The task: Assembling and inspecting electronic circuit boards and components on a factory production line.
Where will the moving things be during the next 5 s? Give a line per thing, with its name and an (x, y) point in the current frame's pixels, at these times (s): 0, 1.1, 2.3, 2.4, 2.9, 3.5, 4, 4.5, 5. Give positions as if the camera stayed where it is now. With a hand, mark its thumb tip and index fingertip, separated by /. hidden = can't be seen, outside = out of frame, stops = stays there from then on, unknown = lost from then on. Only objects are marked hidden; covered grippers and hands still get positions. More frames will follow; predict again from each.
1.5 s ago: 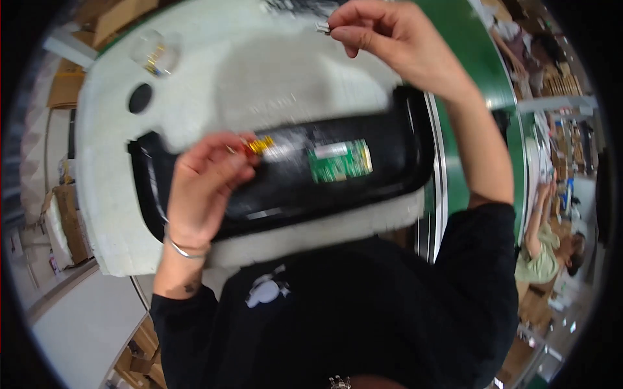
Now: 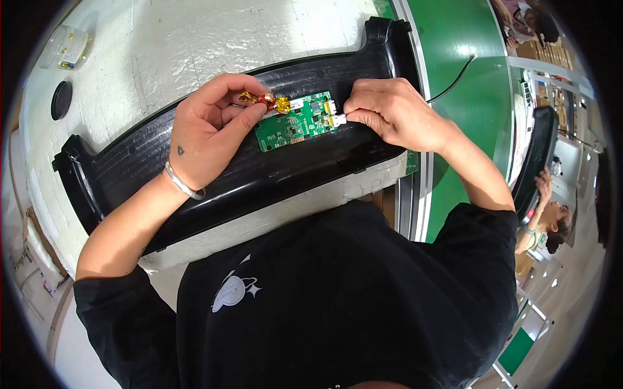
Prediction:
black plastic panel with circuit board: (243, 151) (243, 151) (243, 151) (243, 151) (243, 151) (243, 151) (243, 151) (246, 130) (477, 45)
black cable with white connectors: (428, 100) (434, 116) (434, 116) (434, 116) (434, 116) (434, 116) (434, 116) (434, 116) hidden
red and gold wrapped candy: (266, 100) (277, 79) (244, 107) (251, 102) hidden hidden hidden hidden hidden
left hand: (261, 109)/(267, 88) (259, 77)/(264, 59) (257, 148)/(198, 55) (262, 153)/(187, 60) unknown
right hand: (354, 117)/(353, 111) (294, 72)/(291, 72) (304, 123)/(305, 91) (307, 126)/(312, 83) outside unknown

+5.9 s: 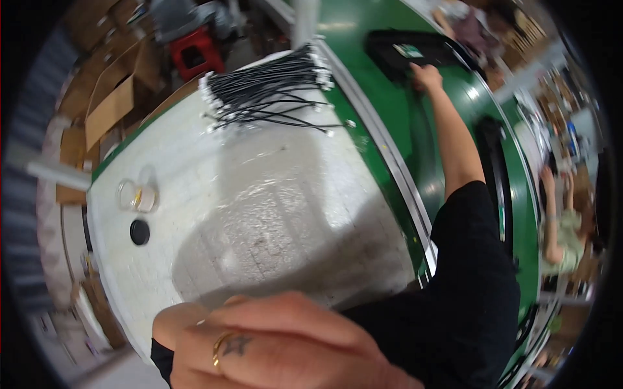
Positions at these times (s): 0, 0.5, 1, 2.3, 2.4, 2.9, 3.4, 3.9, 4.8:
black plastic panel with circuit board: (419, 53) (457, 56) (427, 164) (277, 272) stops
black cable with white connectors: hidden hidden hidden (184, 243) (193, 264) (311, 223) (392, 212) (402, 197) (404, 196)
red and gold wrapped candy: hidden hidden (196, 343) (241, 298) (248, 291) hidden hidden hidden hidden
left hand: outside outside (169, 320)/(166, 322) (228, 269)/(233, 289) (236, 258)/(243, 268) (304, 234)/(307, 236) (323, 236)/(318, 236) (288, 254)/(280, 233) (283, 245)/(279, 232)
right hand: (414, 68)/(423, 76) (461, 74)/(458, 75) (478, 200)/(475, 191) (263, 103)/(264, 98) (269, 115)/(270, 111) (326, 217)/(326, 210) (344, 233)/(343, 231) (355, 230)/(358, 229) (358, 234)/(358, 233)

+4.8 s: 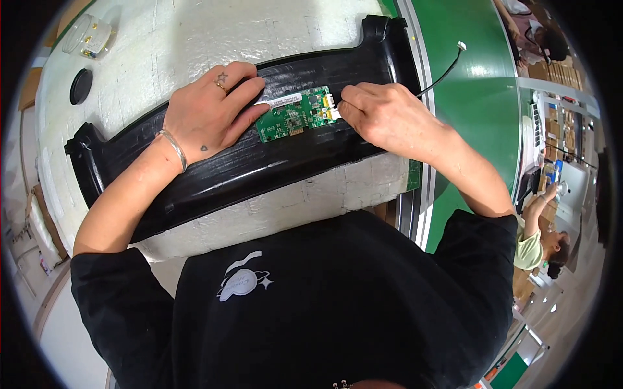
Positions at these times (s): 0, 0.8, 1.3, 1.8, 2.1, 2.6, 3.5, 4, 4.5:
black plastic panel with circuit board: (248, 141) (484, 40) (488, 111) (521, 171) stops
black cable with white connectors: (423, 91) (481, 193) (490, 222) (503, 287) stops
left hand: (260, 106)/(259, 87) (71, 30)/(72, 29) (104, 31)/(106, 25) unknown
right hand: (358, 115)/(360, 113) (480, 120)/(488, 127) (476, 132)/(485, 133) (459, 92)/(468, 75) (338, 77)/(334, 54) (304, 90)/(300, 77) (293, 76)/(286, 57) outside outside

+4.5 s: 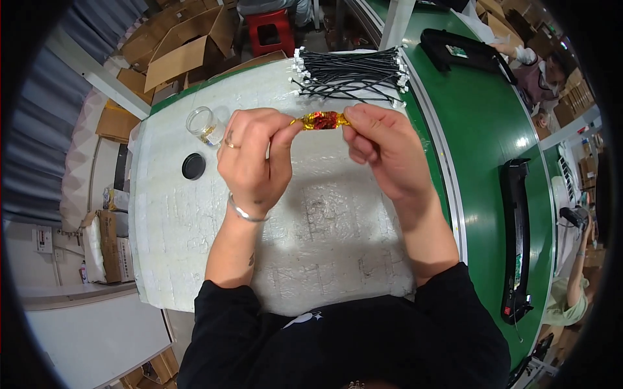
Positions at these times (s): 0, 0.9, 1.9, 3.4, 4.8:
black plastic panel with circuit board: (467, 54) (467, 54) (467, 54) (481, 96) (309, 248)
red and gold wrapped candy: (322, 121) (324, 129) (333, 143) (321, 180) hidden
left hand: (294, 116)/(285, 117) (326, 147)/(322, 117) (334, 159)/(328, 127) (324, 146)/(318, 164) (309, 301)/(295, 282)
right hand: (350, 110)/(342, 131) (345, 138)/(338, 111) (349, 133)/(346, 135) (475, 98)/(484, 109) (353, 174)/(355, 170)

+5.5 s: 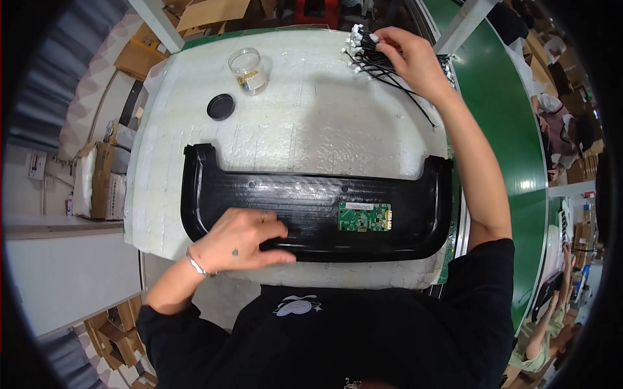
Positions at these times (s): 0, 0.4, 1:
black cable with white connectors: (394, 47) (420, 74) (456, 217)
left hand: (291, 258)/(278, 235) (326, 231)/(318, 217) (343, 233)/(357, 205)
right hand: (378, 44)/(377, 35) (407, 76)/(399, 63) (409, 227)/(406, 219)

